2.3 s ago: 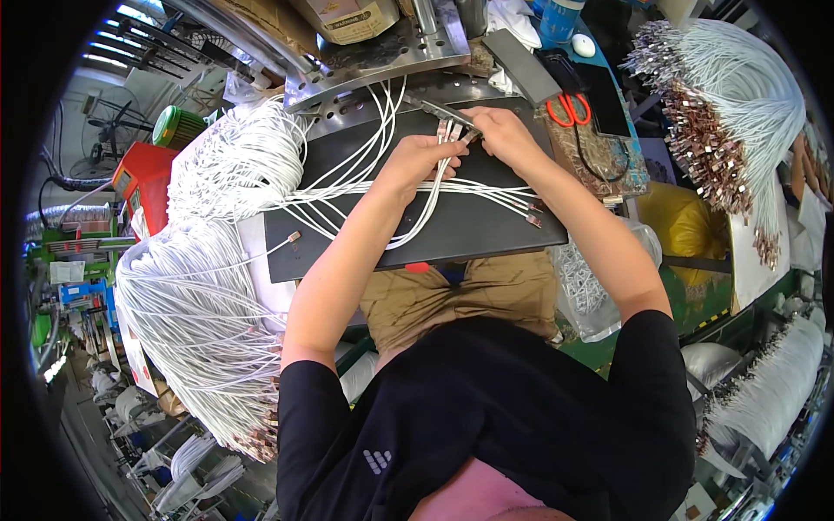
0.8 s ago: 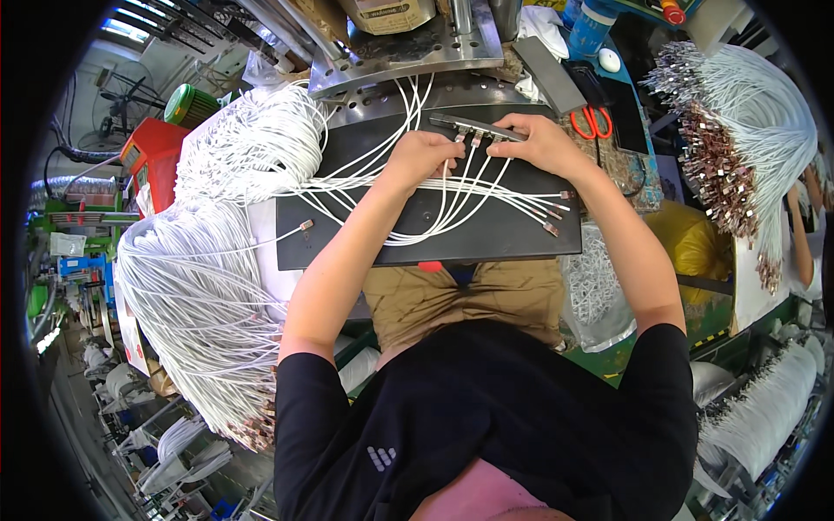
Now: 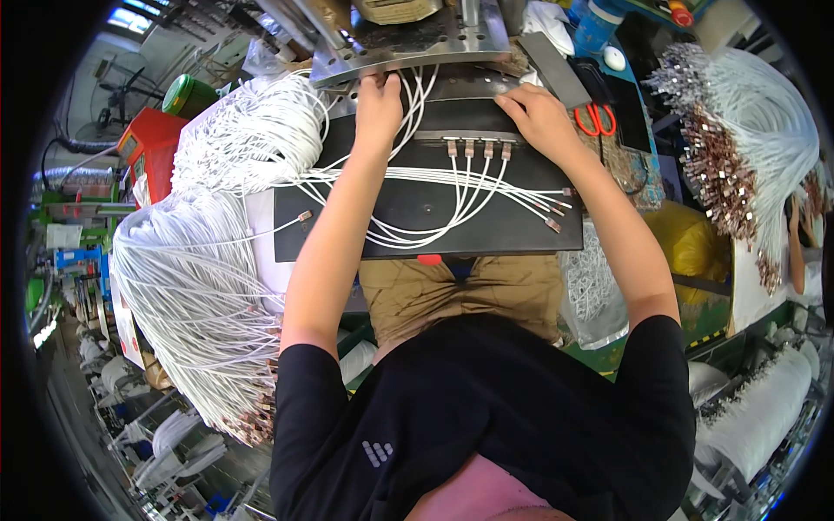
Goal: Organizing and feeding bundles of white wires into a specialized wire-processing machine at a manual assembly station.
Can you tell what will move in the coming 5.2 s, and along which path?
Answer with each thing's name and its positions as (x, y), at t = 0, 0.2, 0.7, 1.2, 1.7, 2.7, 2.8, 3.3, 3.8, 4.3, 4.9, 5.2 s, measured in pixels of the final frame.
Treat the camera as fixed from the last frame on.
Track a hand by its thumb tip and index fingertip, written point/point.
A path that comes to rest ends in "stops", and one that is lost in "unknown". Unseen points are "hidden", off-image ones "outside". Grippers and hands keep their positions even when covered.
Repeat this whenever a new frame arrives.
set of four white cables: (407, 124) (409, 134) (446, 98) (398, 110) (288, 150) hidden hidden hidden hidden hidden hidden hidden
set of four white cables: (456, 215) (456, 215) (456, 215) (456, 215) (456, 215) (415, 81) (418, 82) (424, 102) (415, 123) (417, 126) (430, 117) (410, 128)
white plastic molding sprue: hidden hidden hidden hidden (466, 104) (480, 114) stops
left hand: (401, 73)/(407, 76) (440, 84)/(454, 89) (462, 86)/(468, 92) (424, 90)/(436, 102) (296, 145)/(299, 158) (446, 79)/(432, 89) (448, 77)/(437, 86) (428, 63)/(420, 72) (406, 65)/(397, 40) (406, 64)/(402, 43) (407, 83)/(402, 72) (379, 276)/(392, 283)
right hand: (503, 105)/(507, 101) (504, 87)/(500, 78) (511, 50)/(508, 47) outside (486, 87)/(492, 71) (460, 22)/(456, 15) (466, 23)/(461, 15) (448, 32)/(445, 22) (427, 48)/(433, 28) (420, 65)/(428, 41) (477, 70)/(481, 57) (583, 261)/(578, 265)

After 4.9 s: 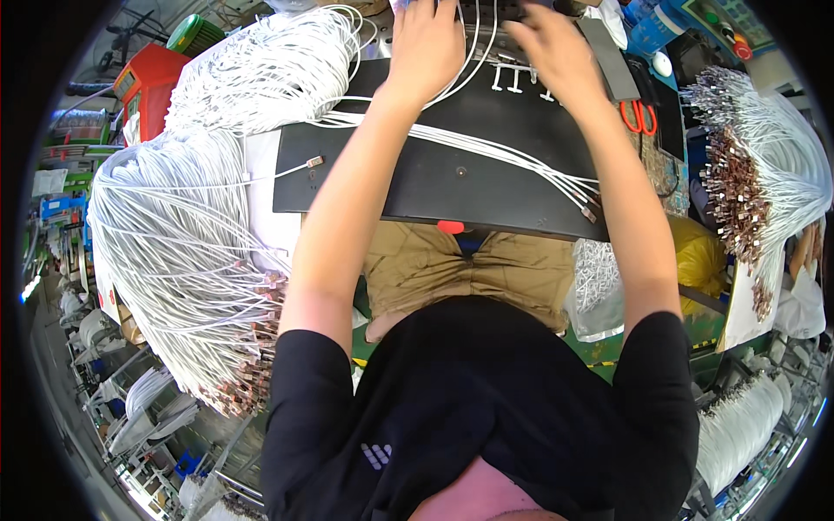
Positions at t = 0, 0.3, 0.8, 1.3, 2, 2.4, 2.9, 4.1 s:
metal connector jig bar: (511, 57) (511, 57) (511, 57) (511, 57) (511, 57) (511, 57) (511, 57) (533, 65)
set of four white cables: (476, 145) (476, 145) (476, 145) (476, 145) (471, 147) (491, 149) (466, 134) (466, 161)
white plastic molding sprue: (520, 78) (520, 78) (520, 78) (520, 78) (623, 263) hidden hidden hidden
left hand: (448, 31)/(443, 19) (383, 239)/(397, 247) (340, 234)/(347, 233) (359, 230)/(372, 232) (363, 123)/(380, 106) (515, 151)/(504, 144) (445, 144)/(433, 129) (507, 102)/(519, 111)
right hand: (528, 33)/(532, 21) (600, 249)/(593, 252) (548, 248)/(542, 241) (529, 249)/(522, 247) (637, 243)/(620, 250) (611, 192)/(618, 171) (510, 152)/(509, 137) (540, 91)/(539, 63)

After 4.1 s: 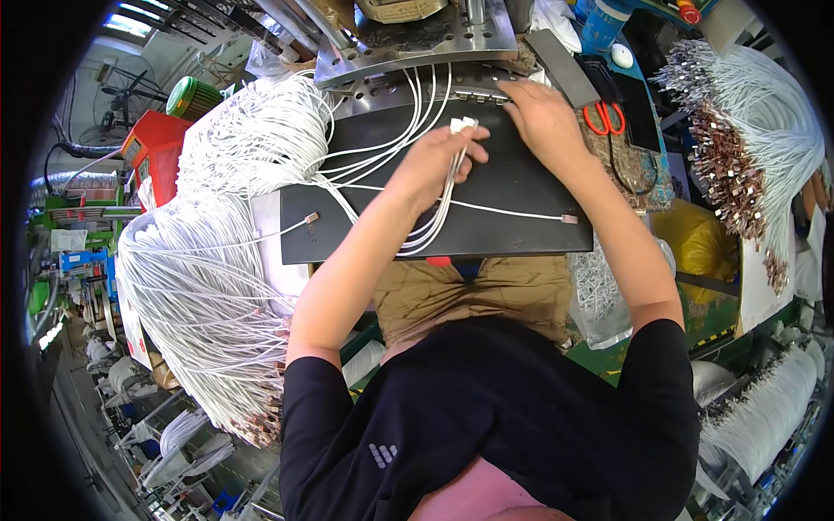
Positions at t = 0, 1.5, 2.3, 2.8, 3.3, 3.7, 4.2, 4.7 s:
metal connector jig bar: (487, 96) (487, 117) (492, 110) (480, 128) (457, 133) stops
set of four white cables: (414, 124) (414, 124) (414, 124) (414, 124) (403, 127) (422, 106) (421, 96) (301, 137)
set of four white cables: (444, 198) (453, 203) (448, 201) (457, 216) stops
left hand: (471, 137)/(485, 142) (486, 139)/(487, 148) (461, 129)/(464, 145) (463, 148)/(455, 157) (437, 92)/(448, 90) (443, 83)/(454, 94) (446, 87)/(454, 100) (336, 137)/(329, 140)
right hand: (499, 120)/(493, 93) (502, 134)/(495, 124) (502, 139)/(502, 125) (503, 141)/(505, 124) (511, 97)/(511, 96) (495, 28)/(493, 18) (476, 11)/outside (500, 79)/(499, 60)

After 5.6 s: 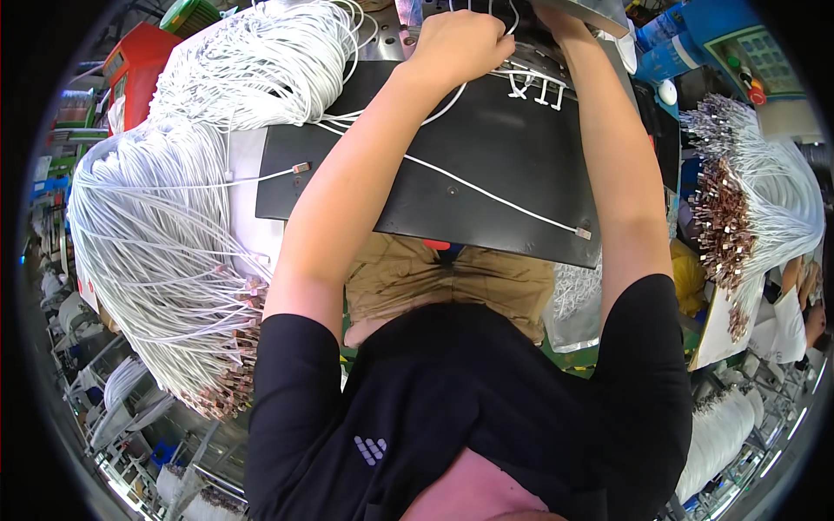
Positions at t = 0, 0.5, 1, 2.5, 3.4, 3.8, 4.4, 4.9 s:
set of four white cables: (463, 59) (455, 82) (469, 73) (452, 91) stops
thick bundle of white cables: hidden hidden hidden hidden hidden hidden (98, 227) (103, 266)
white plastic molding sprue: (534, 85) (534, 85) (534, 85) (534, 85) (615, 240) hidden hidden hidden
left hand: (501, 41)/(490, 42) (466, 20)/outside (460, 66)/(452, 47) (385, 250)/(393, 256) (392, 103)/(352, 57) (224, 88)/(217, 99) (75, 188)/(80, 204) (71, 244)/(82, 231)
right hand: outside (482, 18)/outside (533, 63)/(538, 51) (494, 286)/(482, 285) (618, 240)/(629, 228) (578, 191)/(579, 171) (560, 198)/(555, 186) (521, 210)/(514, 203)

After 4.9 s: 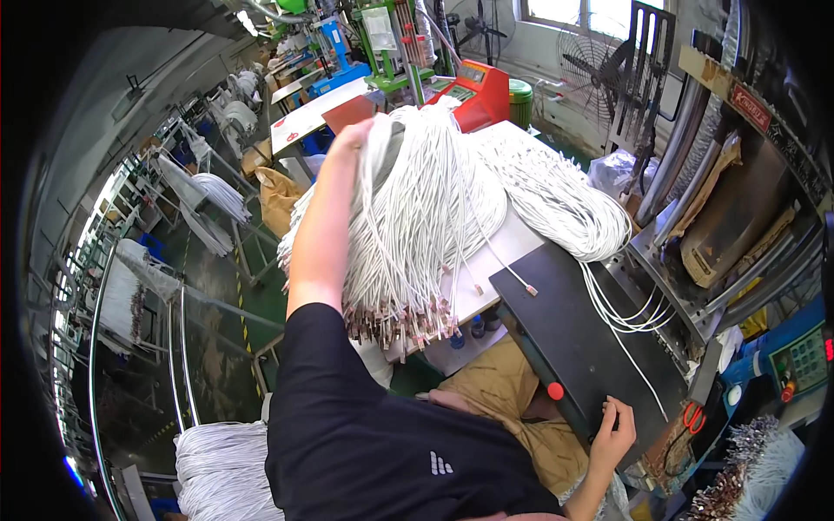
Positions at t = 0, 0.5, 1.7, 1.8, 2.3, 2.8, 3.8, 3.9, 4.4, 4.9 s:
metal connector jig bar: (675, 352) (675, 352) (675, 352) (675, 352) (675, 352) (675, 352) (675, 352) (675, 352) (675, 352) (662, 340)
set of four white cables: hidden hidden hidden hidden hidden hidden (652, 361) (657, 356) (621, 379) (616, 355)
thick bundle of white cables: (374, 156) (277, 147) (572, 314) (578, 328) (588, 345) (593, 367) stops
single white cable: (632, 361) (632, 361) (632, 361) (632, 361) (646, 344) (652, 361) hidden hidden hidden hidden
left hand: (376, 115)/(384, 123) (198, 41)/(261, 6) (550, 233)/(540, 221) (565, 259)/(560, 249) (583, 295)/(573, 289) (609, 336)/(606, 326) (645, 351)/(650, 343) (651, 348)/(656, 339) (631, 389)/(625, 401) (652, 345)/(650, 349)
right hand: (615, 406)/(614, 401) (561, 351)/(585, 297) (584, 400)/(579, 381) (590, 404)/(590, 381) (647, 376)/(647, 384) (617, 362)/(623, 377) (664, 394)/(669, 387) (667, 391)/(673, 382) (665, 361)/(666, 354) (665, 366)/(673, 351)

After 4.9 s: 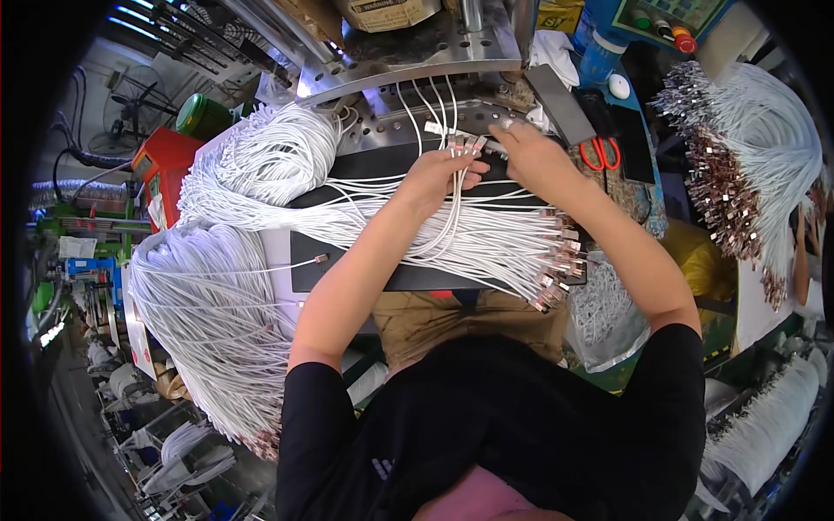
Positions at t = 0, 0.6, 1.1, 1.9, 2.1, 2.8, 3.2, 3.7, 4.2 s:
metal connector jig bar: (472, 139) (488, 139) (488, 142) (496, 145) (495, 147) (497, 147) (500, 143) (498, 152) (503, 156)
set of four white cables: (453, 198) (460, 210) (463, 210) (462, 212) (464, 212) (466, 212) (467, 208) (470, 212) (482, 222)
left hand: (471, 150)/(478, 151) (488, 168)/(491, 178) (490, 160)/(495, 173) (479, 162)/(478, 176) (479, 163)/(478, 175) (479, 162)/(476, 177) (460, 164)/(462, 180) (465, 169)/(467, 186) (470, 98)/(454, 96)
right hand: (510, 147)/(500, 127) (506, 141)/(492, 141) (501, 154)/(494, 142) (496, 163)/(500, 148) (498, 169)/(500, 153) (498, 168)/(497, 153) (499, 160)/(503, 144) (498, 166)/(500, 156) (480, 52)/(481, 37)

